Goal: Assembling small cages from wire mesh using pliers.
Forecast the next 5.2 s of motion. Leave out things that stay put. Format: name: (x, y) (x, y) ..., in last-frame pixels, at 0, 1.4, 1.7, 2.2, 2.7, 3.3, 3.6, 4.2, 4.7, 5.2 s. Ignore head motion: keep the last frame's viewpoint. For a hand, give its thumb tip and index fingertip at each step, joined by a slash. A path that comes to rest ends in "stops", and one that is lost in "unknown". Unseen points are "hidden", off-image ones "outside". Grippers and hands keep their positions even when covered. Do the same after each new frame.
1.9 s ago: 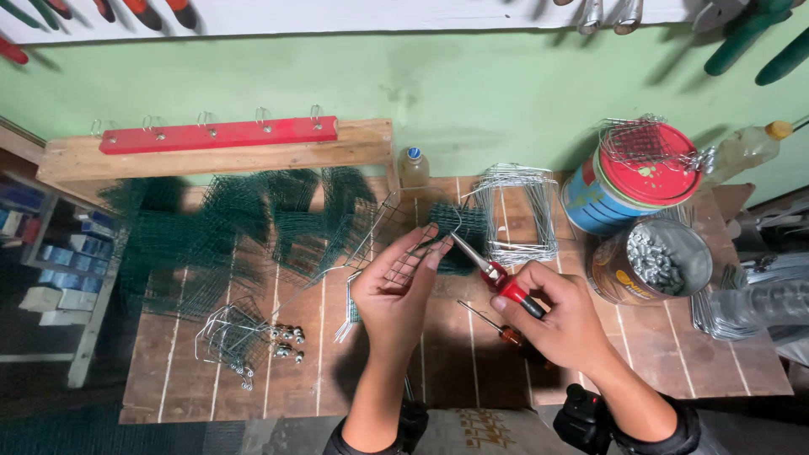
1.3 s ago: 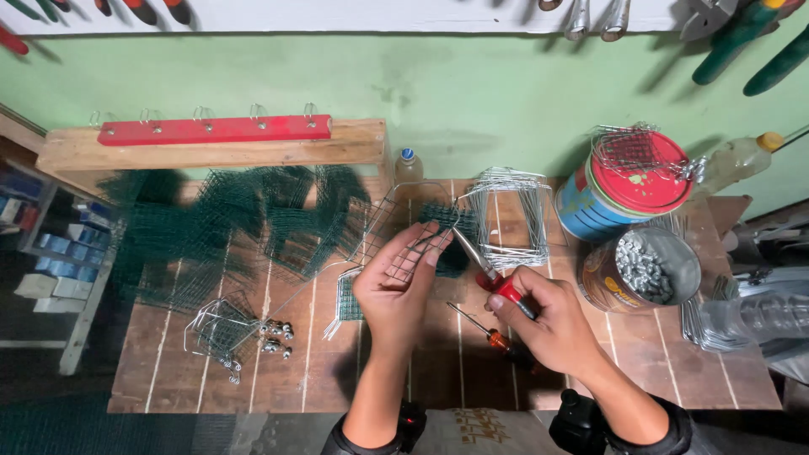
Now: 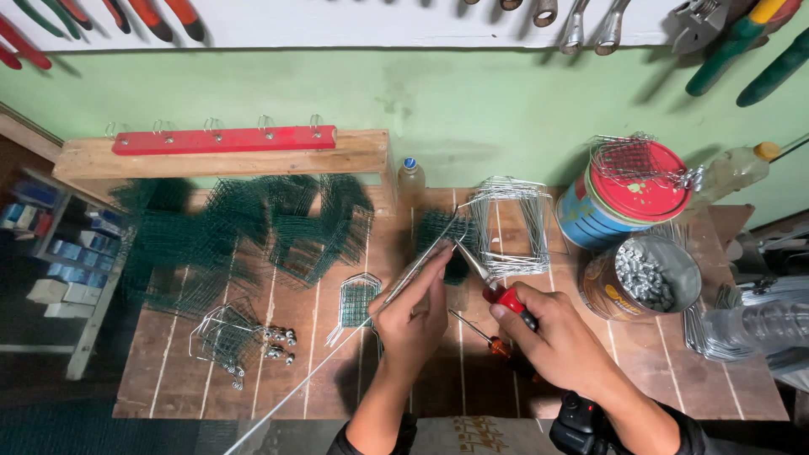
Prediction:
red-handled needle-nose pliers: (499, 291) (523, 308) (525, 307) (528, 305) (529, 299) (531, 298) (534, 298) (540, 312) (538, 312) (540, 304)
bent wire frame with mesh panel: (427, 257) (457, 292) (459, 290) (461, 287) (455, 279) (454, 274) (454, 273) (460, 277) (462, 274) (458, 270)
left hand: (437, 268)/(443, 249) (458, 329)/(471, 284) (466, 322)/(471, 278) (471, 322)/(472, 278) (469, 309)/(466, 275) (464, 299)/(461, 268) (465, 301)/(461, 268) (473, 299)/(475, 270) (475, 296)/(476, 266) (468, 299)/(464, 262)
right hand: (498, 312)/(495, 309) (520, 302)/(541, 300) (518, 296)/(539, 298) (509, 308)/(539, 300) (512, 306)/(539, 300) (514, 309)/(538, 308) (521, 313)/(543, 308) (528, 330)/(551, 329) (526, 334)/(539, 330) (529, 323)/(545, 313)

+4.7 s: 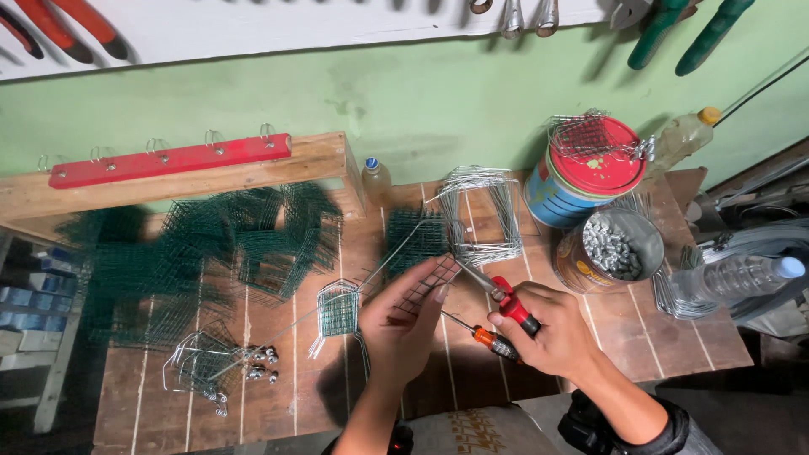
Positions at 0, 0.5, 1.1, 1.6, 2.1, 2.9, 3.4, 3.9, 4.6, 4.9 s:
red-handled needle-nose pliers: (503, 297) (503, 289) (491, 295) (499, 283) (499, 277) (504, 280) (485, 304) (477, 308) (487, 309) (491, 313)
bent wire frame with mesh panel: (423, 270) (419, 266) (408, 268) (409, 257) (412, 251) (414, 231) (420, 226) (419, 246) (461, 253) (475, 251)
left hand: (438, 290)/(436, 261) (433, 294)/(425, 258) (422, 292)/(415, 261) (377, 288)/(361, 270) (410, 306)/(395, 261) (427, 299)/(386, 237) (430, 292)/(391, 234) (417, 287)/(410, 248) (437, 343)/(426, 249) (448, 347)/(440, 254)
right hand: (494, 320)/(506, 314) (495, 309)/(508, 297) (485, 319)/(499, 313) (496, 306)/(504, 304) (497, 299)/(508, 302) (506, 307)/(514, 303) (486, 329)/(498, 326) (476, 329)/(477, 331) (476, 317)/(494, 303) (476, 320)/(498, 305)

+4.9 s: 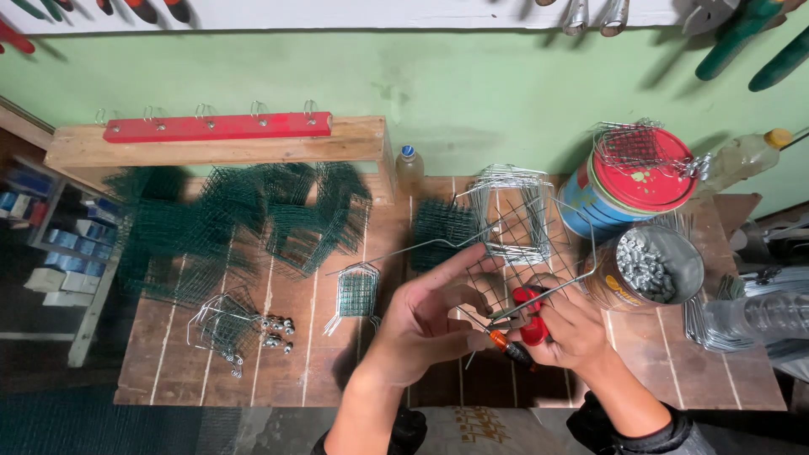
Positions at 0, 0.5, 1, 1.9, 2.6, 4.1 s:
red-handled needle-nose pliers: (523, 316) (524, 317) (532, 316) (526, 317) (539, 309) (540, 315)
bent wire frame with mesh panel: (521, 250) (520, 241) (519, 238) (500, 221) (484, 216) (492, 216)
left hand: (480, 343)/(482, 249) (489, 333)/(475, 244) (497, 321)/(479, 248) (483, 298)/(458, 233) (477, 298)/(440, 233) (480, 302)/(449, 235)
right hand: (507, 321)/(532, 308) (509, 328)/(536, 312) (515, 328)/(537, 316) (520, 347)/(542, 338) (540, 337)/(562, 325) (547, 344)/(565, 332)

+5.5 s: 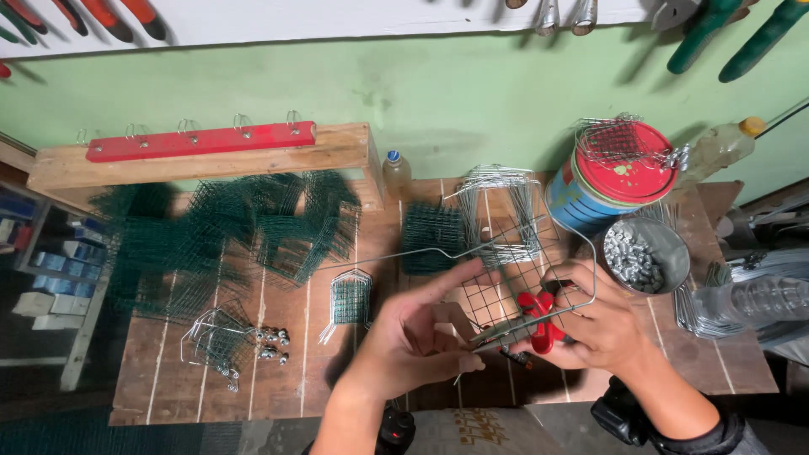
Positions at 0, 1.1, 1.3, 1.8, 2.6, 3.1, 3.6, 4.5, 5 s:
red-handled needle-nose pliers: (531, 324) (535, 318) (535, 322) (535, 324) (530, 323) (530, 312) (534, 307) (534, 303) (527, 309)
bent wire frame with mesh panel: (516, 281) (502, 236) (505, 237) (515, 249) (519, 261) (503, 230) (488, 222) (466, 211) (469, 214)
left hand: (473, 366)/(480, 265) (472, 317)/(456, 241) (472, 320)/(456, 242) (474, 332)/(463, 242) (475, 346)/(475, 250) (477, 322)/(457, 239) (469, 303)/(441, 233) (475, 302)/(426, 226) (471, 303)/(426, 228)
right hand: (514, 339)/(540, 314) (533, 348)/(542, 344) (535, 351)/(543, 347) (538, 355)/(544, 345) (529, 353)/(542, 344) (536, 333)/(543, 323) (540, 329)/(551, 318) (540, 326)/(550, 313) (530, 333)/(539, 320)

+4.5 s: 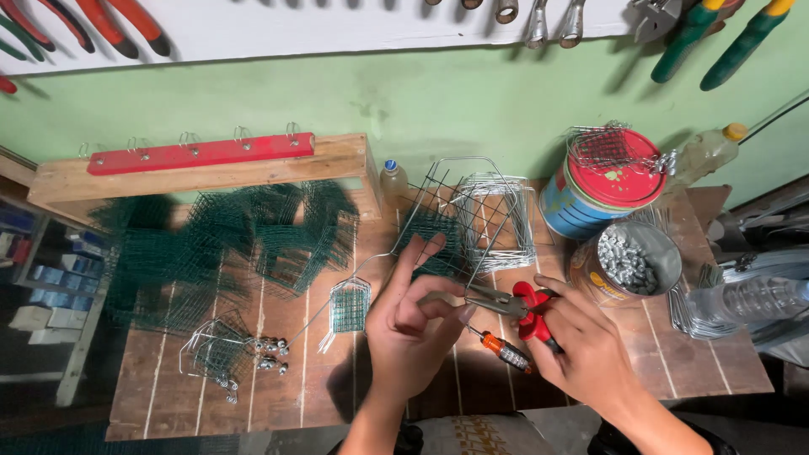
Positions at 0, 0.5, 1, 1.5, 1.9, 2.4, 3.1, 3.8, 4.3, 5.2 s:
red-handled needle-nose pliers: (526, 310) (519, 316) (517, 329) (513, 320) (569, 242) (559, 240) (553, 262) (524, 260) (495, 310) (491, 312)
bent wire frame with mesh panel: (456, 221) (459, 224) (493, 245) (481, 240) (488, 241) (483, 254) (480, 264) (451, 257) (412, 236) (417, 258)
left hand: (467, 311)/(418, 237) (463, 311)/(418, 238) (474, 329)/(455, 260) (457, 323)/(432, 248) (465, 321)/(445, 243) (476, 313)/(475, 266) (478, 315)/(473, 262) (449, 290)/(439, 247) (431, 281)/(410, 239) (423, 281)/(428, 253)
right hand: (532, 333)/(542, 320) (522, 340)/(531, 327) (514, 354)/(523, 349) (511, 349)/(521, 343) (543, 282)/(537, 271) (519, 277)/(543, 295) (505, 312)/(545, 320) (511, 292)/(504, 290) (488, 334)/(496, 326) (491, 334)/(494, 343)

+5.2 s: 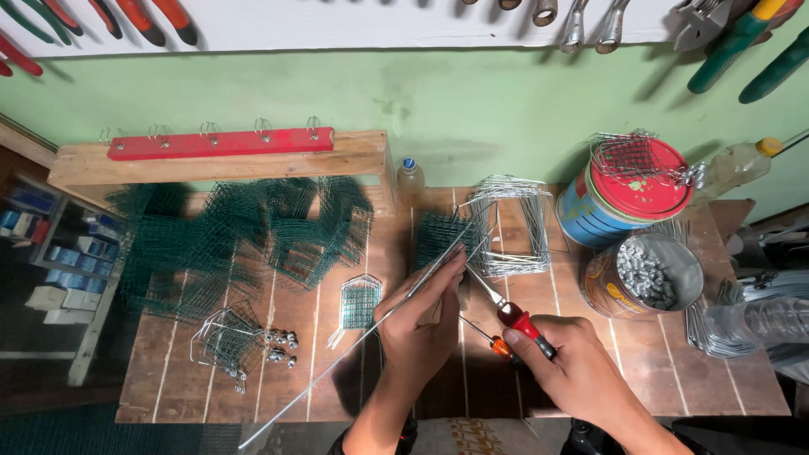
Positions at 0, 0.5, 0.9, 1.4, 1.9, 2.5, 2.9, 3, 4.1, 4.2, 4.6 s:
red-handled needle-nose pliers: (512, 315) (530, 318) (531, 322) (531, 331) (540, 333) (544, 329) (545, 334) (543, 331) (531, 312) (531, 312) (526, 319)
bent wire frame with mesh panel: (445, 257) (475, 285) (499, 291) (502, 297) (512, 298) (515, 295) (515, 296) (514, 294) (460, 273) stops
left hand: (448, 279)/(458, 252) (460, 325)/(466, 263) (472, 347)/(491, 286) (478, 355)/(491, 290) (493, 358)/(505, 302) (496, 360)/(508, 297) (498, 363)/(507, 295) (497, 362)/(507, 292) (472, 311)/(470, 277) (470, 309)/(471, 279) (470, 305)/(470, 278)
right hand: (512, 337)/(514, 346) (517, 332)/(541, 315) (510, 347)/(538, 312) (513, 350)/(527, 326) (517, 346)/(538, 326) (524, 335)/(550, 323) (527, 336)/(551, 325) (528, 328)/(547, 322) (520, 321)/(542, 319) (519, 325)/(541, 320) (514, 341)/(528, 331)

